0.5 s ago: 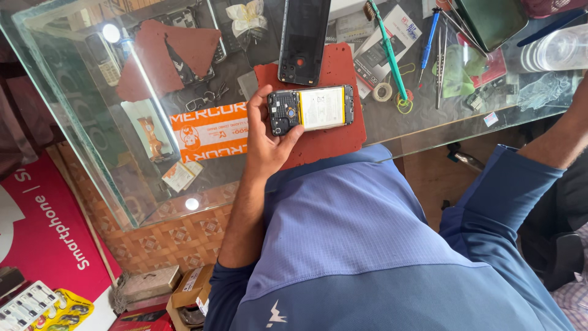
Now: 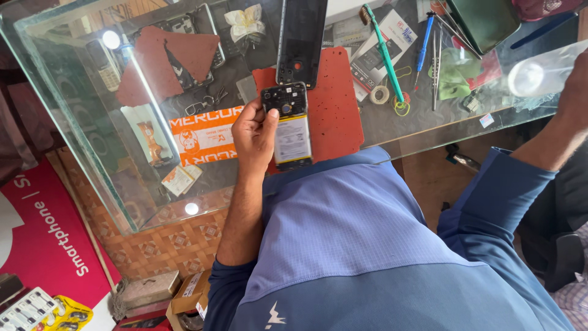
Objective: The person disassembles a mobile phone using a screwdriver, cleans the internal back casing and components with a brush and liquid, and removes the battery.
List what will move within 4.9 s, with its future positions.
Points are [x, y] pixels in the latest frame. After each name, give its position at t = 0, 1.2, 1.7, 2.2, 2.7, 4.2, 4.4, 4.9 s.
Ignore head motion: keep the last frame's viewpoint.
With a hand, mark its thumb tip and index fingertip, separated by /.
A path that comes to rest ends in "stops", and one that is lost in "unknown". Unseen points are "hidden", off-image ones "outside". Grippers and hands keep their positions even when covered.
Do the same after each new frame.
opened phone with exposed battery: [288, 126] [286, 103] [290, 108] [298, 121] stops
clear plastic spray bottle: [555, 71] [512, 59] stops
small green cloth: [458, 74] [458, 74] [433, 62] [398, 159] [309, 89] [312, 102] [308, 100] [315, 90]
left hand: [273, 111]/[271, 96] [311, 114]/[271, 75] [309, 118]/[280, 80] [312, 134]/[294, 89] [319, 132]/[301, 99] stops
right hand: [561, 53]/[587, 42] [529, 119]/[561, 118] [428, 79]/[436, 65] [404, 147]/[410, 146] [321, 106]/[309, 91] [325, 123]/[310, 105] [325, 125]/[309, 105] [324, 113]/[311, 94]

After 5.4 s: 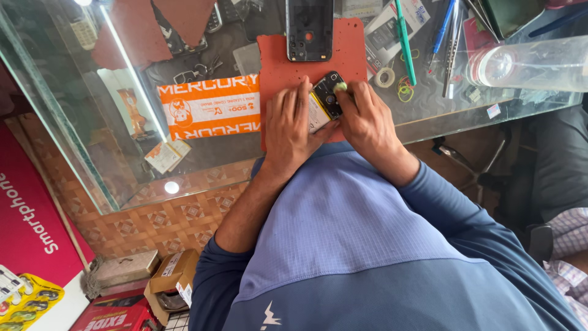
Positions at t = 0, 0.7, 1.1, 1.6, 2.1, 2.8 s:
small green cloth: [341, 87] [332, 86] [331, 77] [339, 79] [334, 72] [351, 105]
right hand: [345, 109]/[336, 88] [340, 112]/[330, 90] [337, 101]/[329, 79] [340, 102]/[336, 78] [338, 98]/[332, 71] [353, 125]/[350, 108]

